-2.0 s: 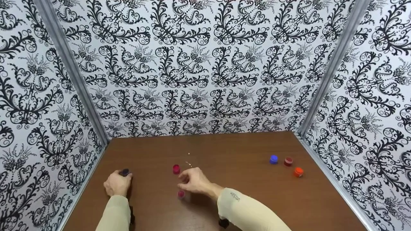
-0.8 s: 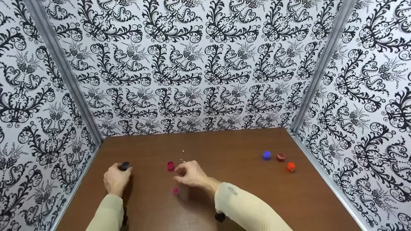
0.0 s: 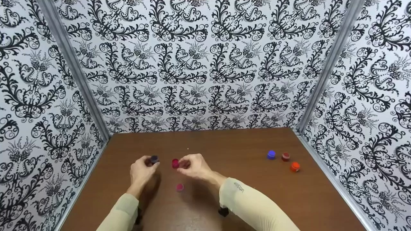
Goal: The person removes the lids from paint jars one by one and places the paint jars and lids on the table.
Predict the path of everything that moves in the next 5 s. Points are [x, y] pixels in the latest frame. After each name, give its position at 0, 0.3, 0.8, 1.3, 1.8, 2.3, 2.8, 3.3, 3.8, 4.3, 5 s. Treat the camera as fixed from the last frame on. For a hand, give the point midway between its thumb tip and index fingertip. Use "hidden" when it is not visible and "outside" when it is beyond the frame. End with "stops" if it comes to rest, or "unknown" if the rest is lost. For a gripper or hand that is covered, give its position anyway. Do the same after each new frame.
black paint jar: [152, 162] [158, 162] [170, 164] [179, 168] [187, 169] [191, 170] [193, 168] [193, 167] [193, 165] stops
black jar lid: [154, 158] [160, 159] [173, 161] [181, 165] [190, 166] [194, 166] [196, 165] [197, 163] stops
left hand: [157, 163] [164, 163] [176, 165] [187, 170] [193, 172] [197, 171] [200, 168] [199, 168] stops
right hand: [179, 170] [180, 169] [183, 165] [185, 166] [190, 170] [193, 169] [196, 168] [194, 169] [195, 166] [195, 169] [196, 165]

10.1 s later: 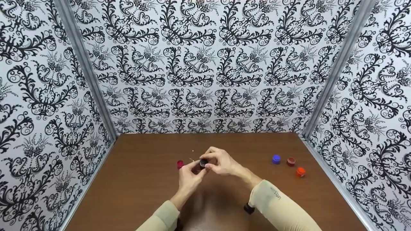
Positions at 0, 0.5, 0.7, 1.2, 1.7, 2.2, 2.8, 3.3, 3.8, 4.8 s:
black paint jar: [202, 166] [203, 164] [204, 163] [204, 163] [203, 162] [203, 160] [200, 158] [199, 157] [198, 158] [198, 161]
black jar lid: [204, 162] [205, 161] [206, 160] [207, 160] [208, 157] [210, 158] [211, 162] [208, 171] [204, 179] [200, 182]
left hand: [209, 166] [208, 166] [209, 166] [209, 164] [209, 164] [207, 162] [204, 161] [203, 159] [202, 160] [199, 165]
right hand: [204, 165] [205, 163] [206, 164] [206, 163] [208, 160] [210, 161] [210, 164] [208, 174] [204, 182] [200, 187]

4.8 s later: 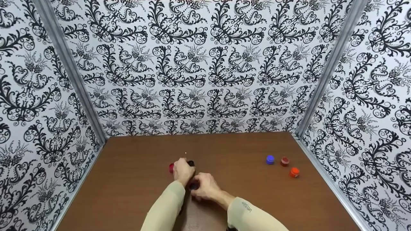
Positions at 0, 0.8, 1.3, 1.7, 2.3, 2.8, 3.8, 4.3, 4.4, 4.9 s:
left hand: [193, 168] [192, 169] [191, 170] [189, 172] [196, 168] [209, 170] [228, 181] [234, 185] [235, 186] [235, 188]
right hand: [193, 191] [194, 194] [193, 193] [197, 187] [211, 177] [229, 169] [264, 170] [271, 167] [270, 166] [271, 163]

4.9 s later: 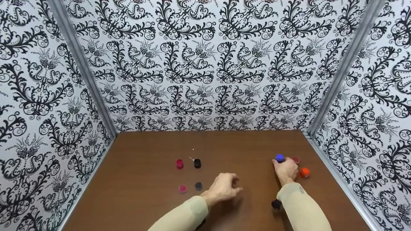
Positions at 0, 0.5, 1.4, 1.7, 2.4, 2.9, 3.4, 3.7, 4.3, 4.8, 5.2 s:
paint jar with blue lid: [280, 158] [279, 158] [274, 159] [268, 158] [247, 162] [237, 163] [231, 163] [231, 164] [228, 163] [230, 166] [229, 167]
left hand: [242, 187] [241, 188] [237, 179] [237, 173] [237, 165] [237, 163] [236, 165] [235, 166] [232, 165] [233, 163] [234, 168]
right hand: [280, 163] [280, 162] [274, 161] [268, 161] [247, 166] [236, 167] [231, 168] [231, 169] [229, 167] [229, 171] [229, 171]

